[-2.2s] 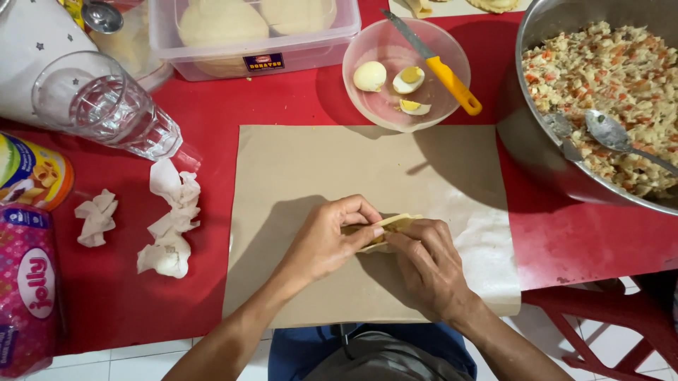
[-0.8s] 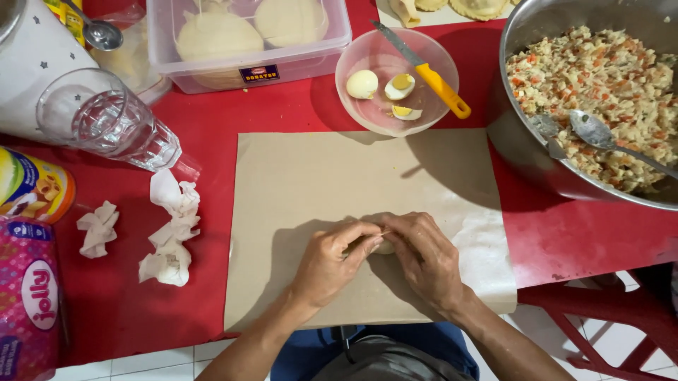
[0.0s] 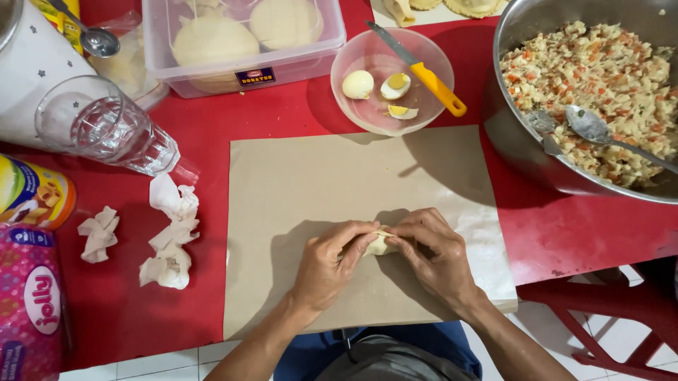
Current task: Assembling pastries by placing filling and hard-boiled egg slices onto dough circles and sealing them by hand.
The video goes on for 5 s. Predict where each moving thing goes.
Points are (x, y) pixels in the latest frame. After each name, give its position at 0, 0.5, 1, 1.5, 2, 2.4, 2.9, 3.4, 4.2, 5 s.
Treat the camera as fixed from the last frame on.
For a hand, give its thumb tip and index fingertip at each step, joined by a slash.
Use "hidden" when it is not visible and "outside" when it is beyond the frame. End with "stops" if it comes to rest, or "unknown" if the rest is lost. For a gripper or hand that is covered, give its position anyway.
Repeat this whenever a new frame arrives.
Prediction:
folded filled pastry: (379, 242) (375, 242) (366, 245) (365, 245) (365, 250) (359, 250) (376, 245) (392, 244) (399, 247) (378, 250)
left hand: (373, 233)/(382, 231) (350, 244)/(360, 231) (357, 250)/(362, 234) (357, 246)/(359, 239) (356, 245)/(358, 246) (357, 258)/(354, 236) (364, 252)/(366, 235) (397, 243)/(400, 234) (399, 238)/(401, 243) (376, 267)/(375, 228)
right hand: (389, 238)/(388, 232) (397, 239)/(393, 226) (367, 243)/(363, 234) (366, 238)/(366, 239) (365, 240)/(364, 243) (364, 252)/(358, 241) (395, 252)/(391, 220) (404, 244)/(400, 237) stops

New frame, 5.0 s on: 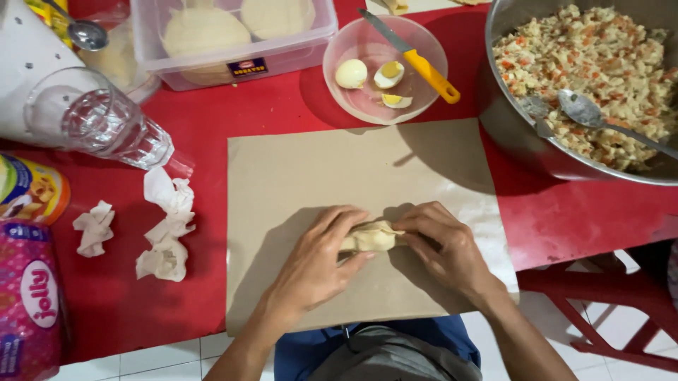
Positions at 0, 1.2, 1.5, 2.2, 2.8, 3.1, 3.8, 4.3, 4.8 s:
folded filled pastry: (373, 237) (344, 242) (348, 241) (365, 239) (368, 236) (374, 236) (377, 241) (358, 249) (370, 145)
left hand: (371, 253)/(369, 215) (339, 248)/(342, 244) (343, 251)/(347, 240) (360, 240)/(356, 237) (369, 251)/(366, 218) (371, 252)/(368, 225) (377, 264)/(380, 221) (360, 263)/(353, 217) (321, 226)/(327, 203)
right hand: (400, 235)/(394, 228) (351, 239)/(352, 242) (356, 249)/(352, 240) (373, 236)/(374, 231) (384, 229)/(379, 224) (380, 243)/(378, 222) (378, 262)/(378, 223) (363, 258)/(351, 235) (404, 169)/(376, 145)

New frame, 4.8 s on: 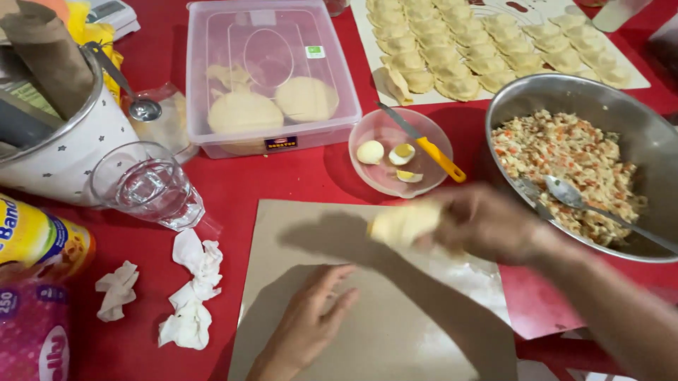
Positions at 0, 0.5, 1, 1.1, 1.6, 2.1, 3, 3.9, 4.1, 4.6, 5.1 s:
folded filled pastry: (407, 222) (388, 37) (374, 57) stops
translucent plastic container lid: (269, 70) (269, 70) (269, 70) (269, 70) (269, 70) (269, 70) (264, 43) (262, 40) (264, 38) (275, 70) (319, 73)
flat dough circle: (306, 99) (306, 99) (306, 99) (306, 99) (306, 99) (306, 99) (296, 98) (307, 93) (325, 70) (415, 226) (399, 299)
left hand: (354, 293)/(356, 269) (366, 296)/(370, 256) (353, 248)/(356, 255) (357, 247)/(357, 252) (333, 211)/(325, 185) (297, 140)/(285, 129) (258, 115)/(256, 100) (257, 117)/(257, 102) (258, 115)/(257, 103) (273, 141)/(271, 133) (346, 284)/(333, 236)
right hand: (433, 242)/(405, 220) (375, 26)/(397, 26) (362, 62)/(384, 54) (366, 57)/(387, 48) (359, 39)/(369, 31) (346, 94)/(348, 75) (292, 122)/(293, 107) (322, 88)/(323, 70) (348, 48)/(350, 53) (432, 184)/(429, 188) (435, 335)/(427, 308)

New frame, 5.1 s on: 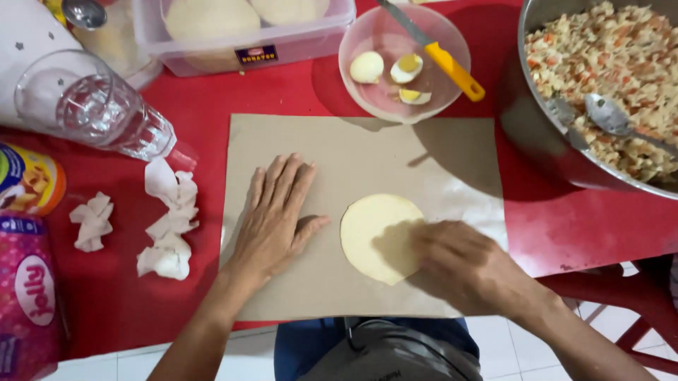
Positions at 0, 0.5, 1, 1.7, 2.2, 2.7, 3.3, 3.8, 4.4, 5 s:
long metal spoon: (634, 132) (634, 132) (651, 114) (616, 63) (598, 68) (605, 74) outside outside (670, 121) (432, 228)
small metal spoon: (570, 127) (570, 127) (570, 127) (570, 127) (570, 127) (573, 119) (587, 103) (539, 116) (474, 133) (365, 248)
spoonful of vegetable filling: hidden hidden hidden hidden hidden hidden outside outside (636, 105) (405, 238)
left hand: (327, 219)/(312, 167) (330, 230)/(320, 177) (375, 203)/(374, 169) (579, 194)/(551, 103) (581, 163)/(577, 115) (583, 132)/(604, 125) (624, 71)/(616, 94) (539, 85)/(549, 112) (440, 187)/(476, 166) (318, 285)/(340, 272)
right hand: (417, 276)/(411, 248) (652, 178)/(665, 155) outside outside/(652, 78) (633, 65)/(623, 71) (655, 83)/(637, 76) outside outside outside (475, 234)/(465, 231)

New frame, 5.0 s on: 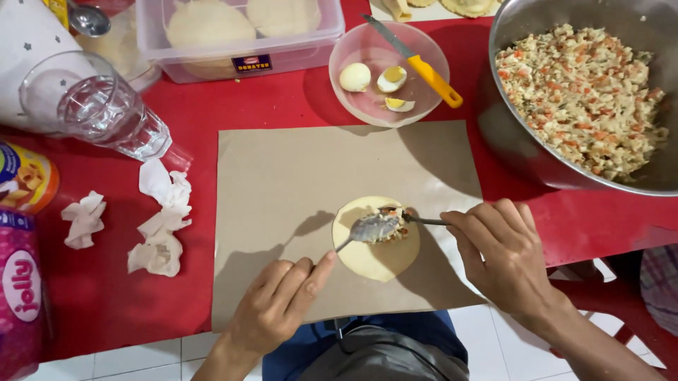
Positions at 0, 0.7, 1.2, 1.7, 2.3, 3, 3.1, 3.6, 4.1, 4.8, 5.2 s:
long metal spoon: (415, 219) (409, 225) (420, 223) (410, 240) (428, 234) (418, 237) (419, 239) (418, 234) (427, 233) (409, 248) (412, 249)
small metal spoon: (353, 237) (363, 251) (360, 256) (365, 262) (360, 261) (351, 241) (351, 243) (339, 248) (341, 254) (364, 274) (390, 267)
spoonful of vegetable filling: (389, 223) (378, 229) (370, 241) stops
left hand: (308, 268)/(329, 255) (322, 283)/(341, 266) (321, 289)/(341, 271) (330, 294)/(348, 278) (320, 296)/(340, 279) (311, 290)/(334, 257) (305, 292)/(336, 258) (295, 297)/(326, 267) (306, 297)/(328, 275) (363, 355)/(346, 304) (369, 321)/(382, 299)
right hand: (454, 221)/(445, 218) (470, 232)/(445, 233) (471, 232)/(462, 239) (461, 249)/(445, 251) (474, 246)/(469, 254) (465, 242)/(454, 248) (460, 246)/(457, 252) (457, 236)/(454, 240) (465, 238)/(460, 230) (451, 255)/(445, 258) (450, 252)/(444, 256)

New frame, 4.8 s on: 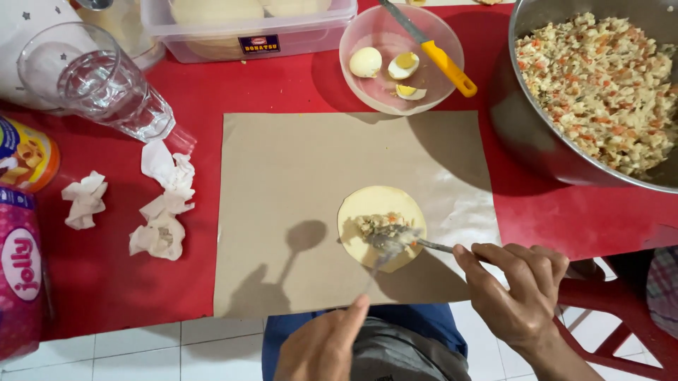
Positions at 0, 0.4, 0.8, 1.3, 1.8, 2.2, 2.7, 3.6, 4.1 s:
long metal spoon: (421, 241) (424, 243) (424, 241) (422, 242) (431, 247) (427, 251) (450, 223) (443, 222) (433, 223)
small metal spoon: (376, 267) (401, 260) (395, 257) (398, 253) (372, 243) (378, 246) (370, 250) (344, 244) (346, 247)
left hand: (374, 349)/(357, 297) (378, 314)/(393, 293) (364, 313)/(378, 285) (377, 312)/(385, 285) (339, 303)/(360, 273) (348, 296)/(367, 267) (345, 288)/(354, 273) (303, 296)/(322, 272) (313, 296)/(331, 275)
right hand: (464, 250)/(458, 253) (463, 247)/(457, 251) (463, 249)/(460, 256) (466, 255)/(459, 258) (473, 257)/(471, 268) (473, 263)/(464, 269) (498, 233)/(501, 245) (500, 232)/(485, 244) (473, 230)/(470, 234)

